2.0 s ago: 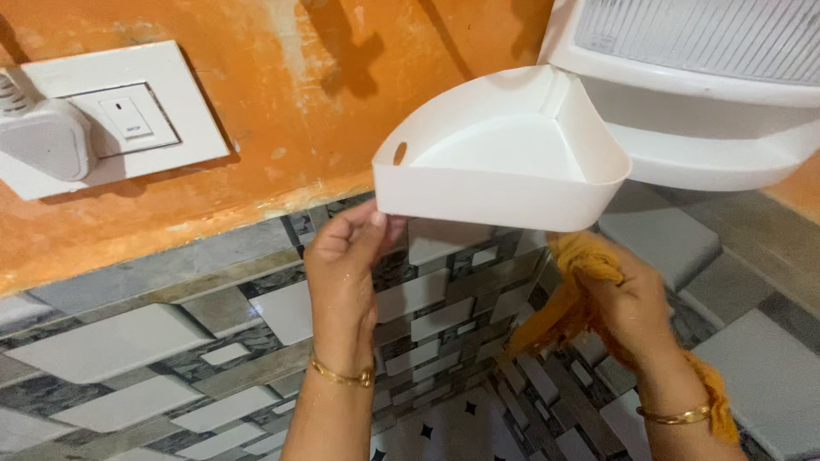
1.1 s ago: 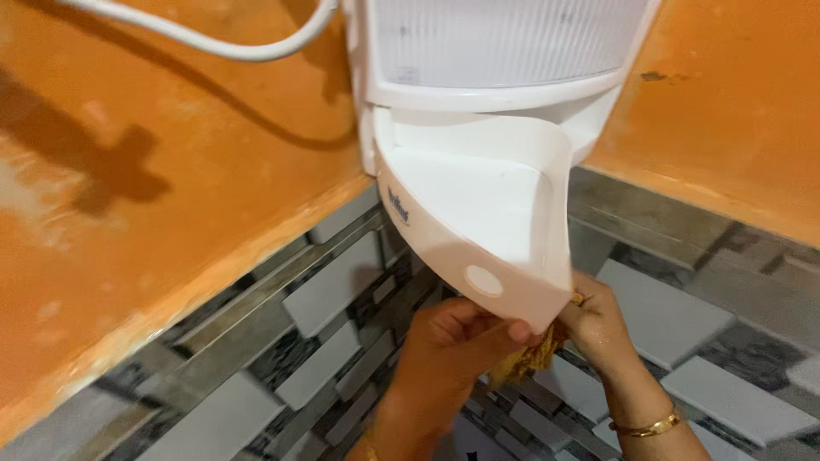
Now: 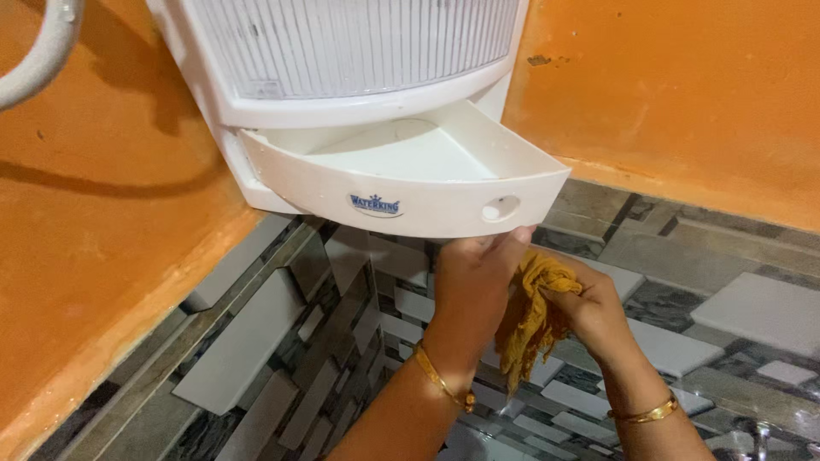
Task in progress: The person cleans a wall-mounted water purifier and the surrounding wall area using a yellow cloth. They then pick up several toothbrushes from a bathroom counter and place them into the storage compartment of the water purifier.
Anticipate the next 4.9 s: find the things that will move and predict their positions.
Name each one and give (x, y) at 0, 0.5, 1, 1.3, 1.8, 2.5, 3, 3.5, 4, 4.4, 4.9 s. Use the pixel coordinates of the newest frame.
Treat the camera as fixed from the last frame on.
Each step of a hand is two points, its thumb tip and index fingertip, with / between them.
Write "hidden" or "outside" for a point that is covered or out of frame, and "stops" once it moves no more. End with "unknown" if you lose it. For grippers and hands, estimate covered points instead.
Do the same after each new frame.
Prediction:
white plastic swing-out drawer: (407, 177) (409, 160) (392, 170) (403, 188) (407, 193) (378, 175) (376, 176) (376, 176) (376, 176) (376, 176) (382, 183)
yellow cloth: (534, 307) (536, 307) (533, 300) (527, 291) (532, 254) (440, 190) (286, 230) (379, 237) (439, 237) (462, 241) (469, 265)
left hand: (522, 235)/(532, 222) (529, 192)/(524, 172) (511, 188)/(510, 171) (508, 206)/(507, 196) (462, 256)/(474, 245) (383, 264)/(403, 262) (306, 271)/(326, 260) (354, 306)/(369, 294) (415, 294)/(430, 291) (433, 320)/(432, 298) (401, 297)/(397, 284)
right hand: (550, 290)/(532, 256) (548, 293)/(531, 261) (547, 290)/(530, 256) (541, 289)/(527, 255) (541, 253)/(566, 215) (413, 187)/(454, 144) (208, 259)/(166, 223) (319, 258)/(287, 227) (426, 227)/(427, 191) (480, 238)/(493, 156) (478, 242)/(480, 164)

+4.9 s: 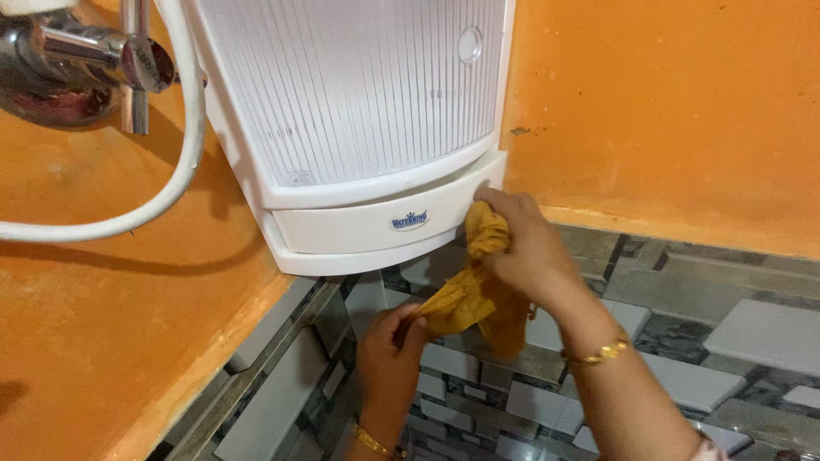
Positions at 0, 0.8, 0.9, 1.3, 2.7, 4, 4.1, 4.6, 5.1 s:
white plastic swing-out drawer: (400, 218) (433, 222) (419, 261) (397, 312) (342, 305) (357, 277) (357, 279) (367, 278) (374, 279)
yellow cloth: (480, 282) (705, 163) (669, 111) (404, 245) (471, 307) (393, 264) (393, 262) (403, 256) (424, 283)
left hand: (423, 317)/(418, 306) (483, 282)/(448, 225) (454, 315)/(418, 260) (406, 352)/(363, 284) (387, 372)/(338, 300) (400, 354)/(318, 270) (400, 352)/(320, 274) (413, 351)/(328, 273) (417, 342)/(336, 273)
right hand: (486, 260)/(481, 195) (650, 229)/(660, 138) (559, 200)/(538, 120) (394, 197)/(346, 153) (392, 276)/(436, 269) (470, 318)/(453, 328) (464, 291)/(429, 280) (496, 332)/(462, 333) (443, 289)/(396, 256)

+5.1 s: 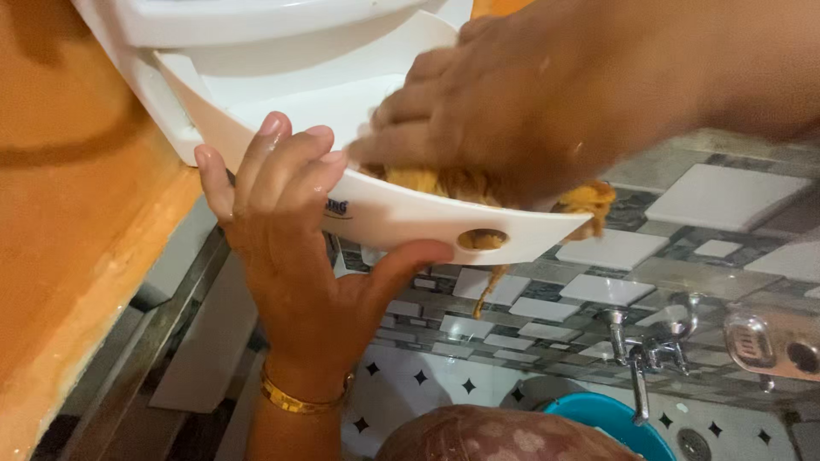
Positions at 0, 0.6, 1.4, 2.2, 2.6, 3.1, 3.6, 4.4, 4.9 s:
white plastic swing-out drawer: (378, 179) (382, 175) (370, 168) (353, 170) (346, 173) (354, 179) (359, 175) stops
yellow cloth: (436, 182) (432, 160) (428, 97) (402, 90) (389, 82) (380, 85) (388, 98) (380, 97) (365, 91)
left hand: (459, 250)/(344, 165) (458, 250)/(337, 159) (439, 243)/(326, 154) (447, 251)/(329, 150) (441, 252)/(323, 153) (445, 256)/(326, 160) (438, 253)/(316, 155) (448, 243)/(310, 144) (446, 248)/(312, 155)
right hand: (466, 185)/(389, 151) (452, 149)/(369, 112) (579, 192)/(569, 162) (545, 197)/(550, 201) (524, 185)/(525, 173) (517, 166)/(518, 150) (527, 204)/(524, 194) (528, 207)/(513, 192) (489, 194)/(464, 177)

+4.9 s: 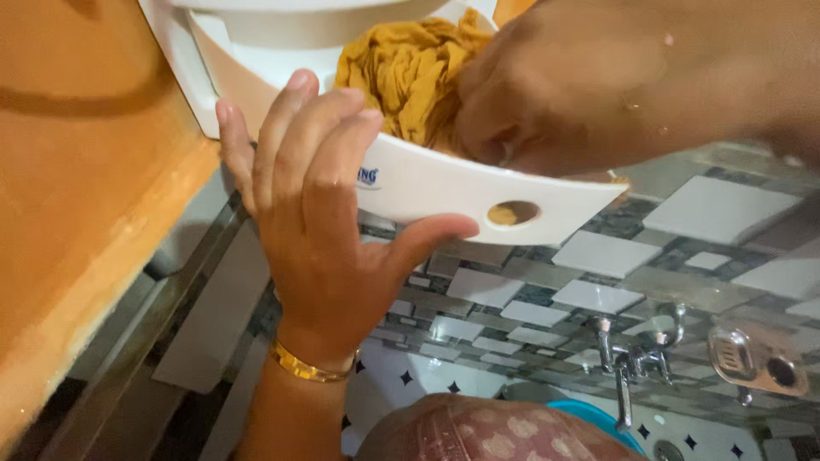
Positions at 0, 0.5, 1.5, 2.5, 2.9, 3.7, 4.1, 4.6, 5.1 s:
white plastic swing-out drawer: (410, 147) (417, 133) (413, 175) (414, 164) (435, 191) (438, 78) (367, 89) (401, 65) (401, 65)
yellow cloth: (407, 77) (392, 88) (312, 75) (481, 167) outside (676, 42) (607, 124) (548, 121) (443, 141)
left hand: (480, 222)/(371, 125) (475, 228)/(357, 118) (471, 249)/(364, 143) (476, 260)/(343, 152) (479, 267)/(346, 171) (485, 173)/(393, 85) (405, 140)/(396, 62) (391, 190)/(430, 148) (364, 254)/(373, 224)
right hand: (514, 180)/(490, 164) (497, 162)/(342, 56) (383, 137)/(313, 66) (525, 235)/(402, 181) (353, 67)/(227, 46) (694, 79)/(666, 23) (608, 151)/(611, 104) (508, 167)/(494, 136) (421, 191)/(387, 169)

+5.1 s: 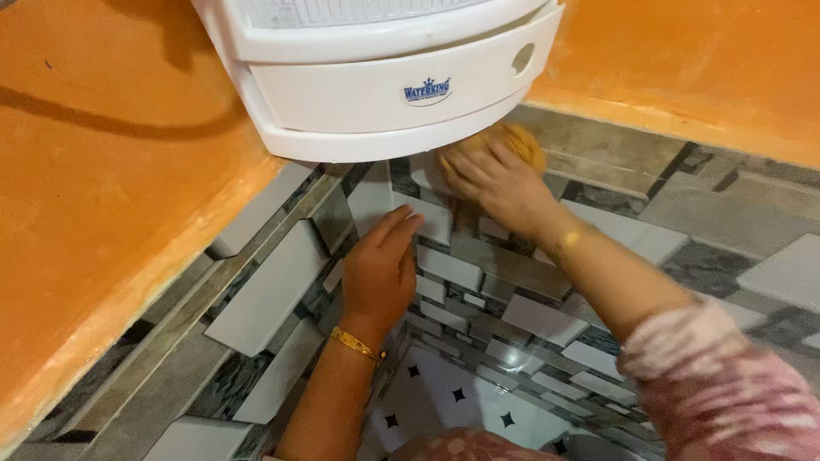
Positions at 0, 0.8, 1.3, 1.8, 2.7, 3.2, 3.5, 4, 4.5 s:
yellow cloth: (510, 147) (426, 254) (321, 203) outside hidden hidden hidden hidden hidden
left hand: (407, 242)/(417, 217) (346, 280)/(346, 261) (284, 372)/(275, 345) outside outside unknown
right hand: (483, 193)/(452, 170) (431, 258)/(424, 232) (313, 216)/(336, 172) outside unknown

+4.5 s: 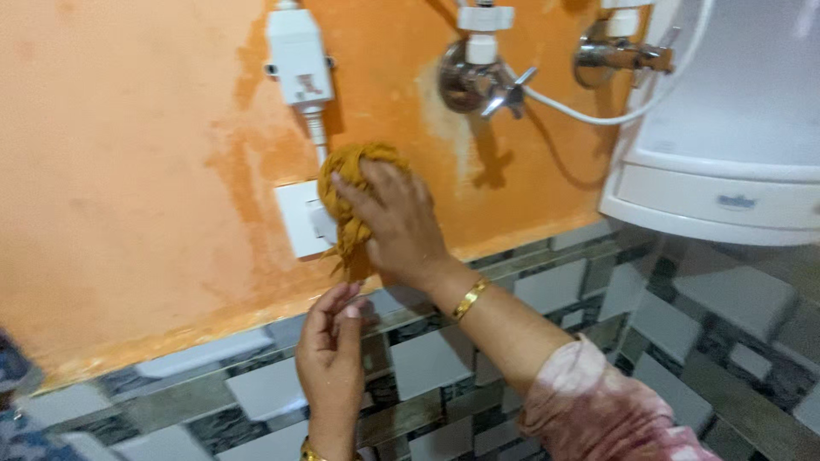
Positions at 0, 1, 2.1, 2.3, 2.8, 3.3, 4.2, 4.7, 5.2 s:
yellow cloth: (352, 190) (507, 132) (623, 201) (641, 133) (599, 96) (591, 104) (563, 85) (478, 151) (505, 74)
white power cord: (602, 122) (602, 122) (602, 122) (605, 126) (601, 134) (606, 134) (606, 130) (603, 123) (623, 110)
left hand: (351, 313)/(346, 289) (512, 213)/(510, 177) (582, 198)/(600, 171) (610, 130)/(626, 94) (609, 146)/(620, 126) (615, 154)/(627, 125) (613, 159)/(627, 117) (634, 138)/(640, 136) (658, 137)/(655, 143)
right hand: (377, 227)/(339, 178) (500, 186)/(498, 144) (617, 222)/(633, 200) (637, 155)/(666, 120) (578, 107)/(621, 65) (576, 123)/(591, 102) (539, 125)/(556, 83) (494, 165)/(490, 125) (497, 118)/(500, 72)

